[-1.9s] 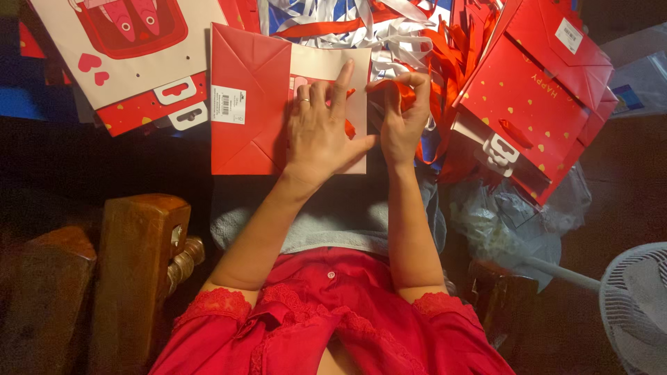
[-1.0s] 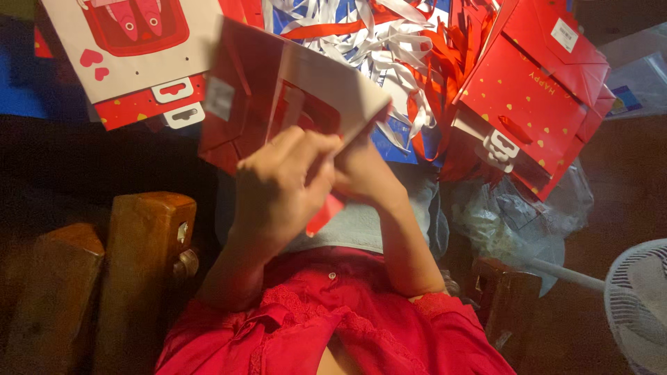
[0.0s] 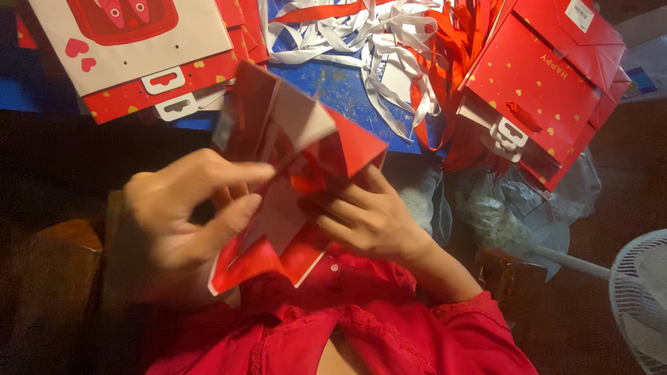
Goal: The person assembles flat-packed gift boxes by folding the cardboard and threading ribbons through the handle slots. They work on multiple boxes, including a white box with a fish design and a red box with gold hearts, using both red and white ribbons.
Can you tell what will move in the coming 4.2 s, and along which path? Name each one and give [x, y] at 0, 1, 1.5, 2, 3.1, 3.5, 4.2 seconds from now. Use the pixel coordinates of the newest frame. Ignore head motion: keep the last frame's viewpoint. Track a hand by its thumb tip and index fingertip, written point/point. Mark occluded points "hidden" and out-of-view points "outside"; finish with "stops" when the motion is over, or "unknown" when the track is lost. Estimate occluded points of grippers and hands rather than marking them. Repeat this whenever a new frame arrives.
white and red fish gift bag with Packed with Love lettering: [297, 167] [282, 102] [284, 98] [285, 98] [280, 103] stops
red ribbon: hidden hidden [368, 102] hidden [341, 131] [350, 148] [336, 133]
left hand: [250, 202]/[256, 176] [356, 131]/[355, 117] [362, 121]/[360, 111] [376, 144]/[368, 137] [336, 132]/[333, 125] [336, 134]/[338, 128] [332, 126]/[330, 118]
right hand: [328, 221]/[313, 206] [409, 92]/[415, 64] [391, 128]/[377, 117] [380, 136]/[377, 125] [349, 135]/[352, 130] [347, 139]/[354, 132] [347, 136]/[350, 126]

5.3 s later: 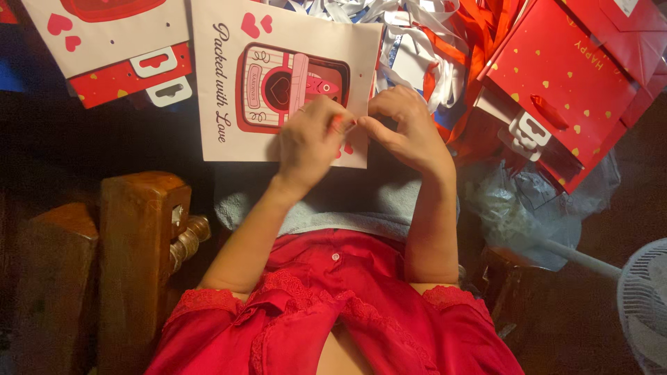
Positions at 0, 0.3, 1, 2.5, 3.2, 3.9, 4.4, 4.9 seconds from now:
red ribbon: [338, 122] [331, 107] [333, 85] [270, 103] [215, 102] [322, 109] [333, 117] [331, 117]
left hand: [345, 117]/[338, 116] [349, 116]/[340, 114] [356, 127]/[336, 115] [194, 78]/[202, 63] [77, 103]/[100, 68] [326, 78]/[327, 73] [343, 70]/[334, 70] [342, 71]/[335, 71]
right hand: [362, 123]/[370, 120] [362, 119]/[372, 117] [361, 119]/[369, 115] [358, 116]/[370, 115] [358, 117]/[370, 118] [362, 116]/[364, 69] [360, 117]/[358, 71] [358, 81]/[356, 67]

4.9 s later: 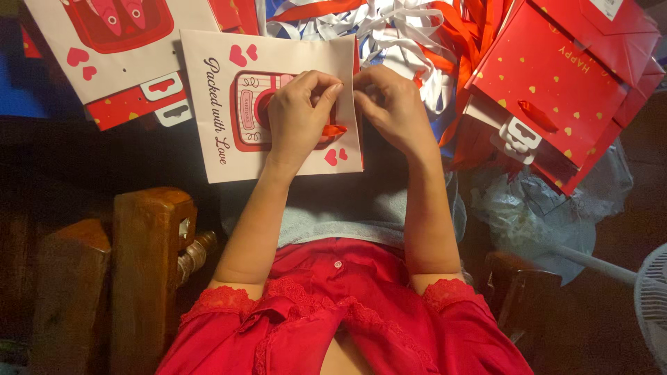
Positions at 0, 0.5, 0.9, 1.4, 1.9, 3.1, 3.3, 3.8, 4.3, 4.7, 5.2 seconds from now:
white and red fish gift bag with Packed with Love lettering: [275, 105] [275, 104] [277, 104] [281, 107] [289, 114] [289, 115] [289, 112] [291, 112] [292, 114] [293, 113] [298, 112]
red ribbon: [331, 130] [331, 128] [320, 121] [323, 133] [328, 135] [337, 114] [337, 108] [336, 93] [340, 98] [347, 106] [358, 110]
left hand: [339, 86]/[333, 87] [340, 93]/[337, 79] [320, 90]/[325, 70] [335, 90]/[339, 76] [310, 72]/[319, 62] [323, 84]/[327, 57] [322, 80]/[325, 49] [316, 72]/[322, 45] [319, 74]/[333, 44] [338, 90]/[343, 52] [351, 91]/[365, 69]
right hand: [355, 95]/[353, 82] [356, 85]/[358, 81] [381, 69]/[375, 72] [412, 69]/[402, 68] [408, 77]/[399, 75] [381, 110]/[376, 94] [372, 110]/[381, 72] [384, 99]/[394, 81] [368, 107]/[382, 87] [395, 91]/[398, 96] [432, 90]/[429, 92]

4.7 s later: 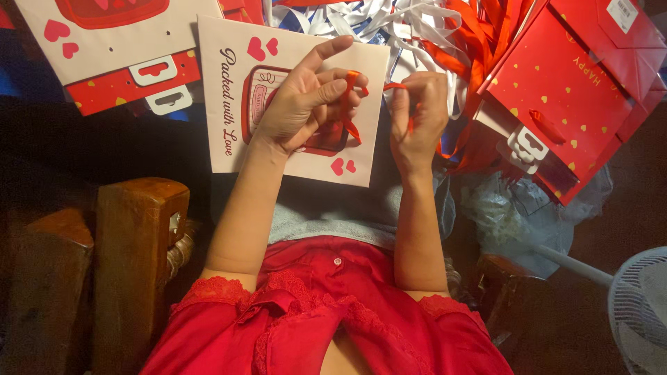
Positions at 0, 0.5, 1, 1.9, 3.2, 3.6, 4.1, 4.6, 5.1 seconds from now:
white and red fish gift bag with Packed with Love lettering: [292, 102] [296, 101] [298, 97] [300, 101] [331, 135] [360, 138] [630, 99] [556, 85] [556, 85]
red ribbon: hidden hidden hidden hidden hidden hidden [545, 135] [513, 113] [513, 113]
red ribbon: [349, 99] [360, 104] [373, 108] [373, 114] [326, 156] [394, 138] hidden hidden hidden
white and red fish gift bag with hang tab: [108, 21] [108, 21] [108, 21] [108, 21] [108, 21] [108, 21] [108, 21] [108, 21] [88, 20]
left hand: [342, 82]/[348, 41] [355, 84]/[370, 61] [363, 83]/[382, 62] [369, 84]/[376, 55] [319, 165]/[339, 125] [400, 175]/[408, 132] [434, 210]/[462, 193] [264, 66]/[253, 35] [202, 42]/[163, 18]
right hand: [399, 86]/[401, 92] [438, 89]/[434, 89] [471, 89]/[466, 86] [472, 101]/[468, 96] [364, 183]/[358, 166] [357, 224]/[372, 146] [526, 157]/[565, 136] [379, 145]/[376, 132] [361, 142]/[354, 131]

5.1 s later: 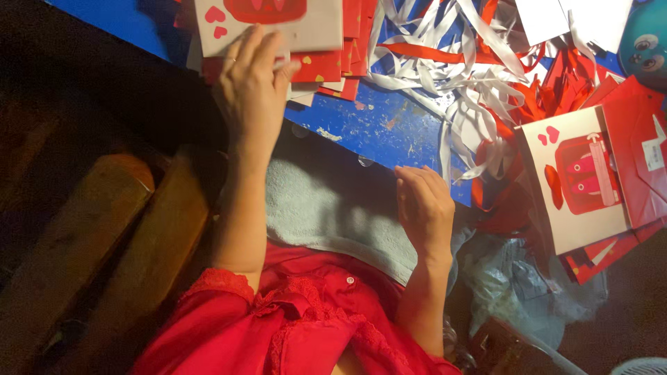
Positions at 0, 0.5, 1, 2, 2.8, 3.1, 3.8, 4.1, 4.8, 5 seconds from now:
white and red fish gift bag with hang tab: [266, 15] [374, 85] [385, 96] [385, 112] [392, 115] stops
white ribbon: hidden hidden hidden [457, 181] [414, 164] [410, 167] [397, 174] [402, 172] [397, 171] [394, 166]
left hand: [295, 58]/[275, 31] [421, 132]/[407, 127] [403, 183]/[401, 134] [395, 156]/[389, 151] [395, 166]/[399, 153] [394, 167]/[403, 150] [395, 167]/[404, 159] [397, 170]/[401, 163] [391, 168]/[397, 163] [389, 155]/[388, 152]
right hand: [400, 180]/[398, 168] [423, 179]/[429, 163] [419, 175]/[426, 156] [466, 215]/[469, 214] [418, 167]/[418, 159] [414, 175]/[418, 161] [400, 170]/[411, 171] [404, 176]/[411, 172] [402, 173]/[409, 169] [397, 175]/[405, 169]

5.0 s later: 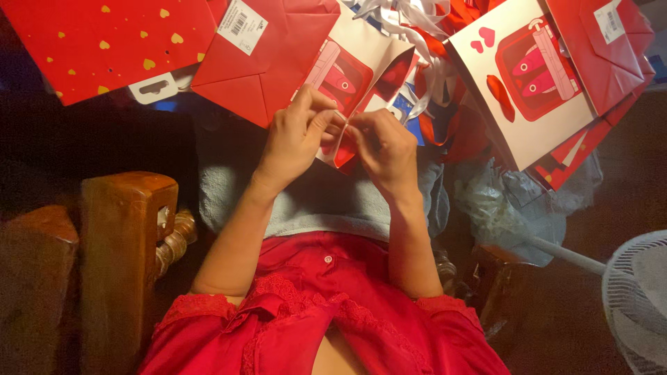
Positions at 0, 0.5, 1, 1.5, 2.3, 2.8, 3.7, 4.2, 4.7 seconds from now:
white and red fish gift bag with hang tab: [302, 67] [301, 65] [301, 65] [300, 65] [302, 65] [299, 63] [293, 68] [290, 67] [280, 87]
white ribbon: [343, 121] [344, 114] [333, 102] [338, 101] [317, 90] [306, 79] [253, 124] [334, 123] [335, 143]
left hand: [333, 111]/[332, 108] [332, 106]/[329, 84] [338, 102]/[335, 107] [348, 116]/[339, 116] [324, 94]/[325, 93] [313, 88]/[311, 82] [126, 116]/[151, 109] [354, 71]/[349, 69] [352, 90]/[342, 90]
right hand: [349, 130]/[354, 121] [379, 143]/[387, 133] [371, 143]/[378, 129] [366, 153]/[369, 136] [371, 145]/[376, 138] [390, 127]/[402, 105] [351, 130]/[372, 87] [362, 114]/[393, 66] [362, 125]/[373, 82]

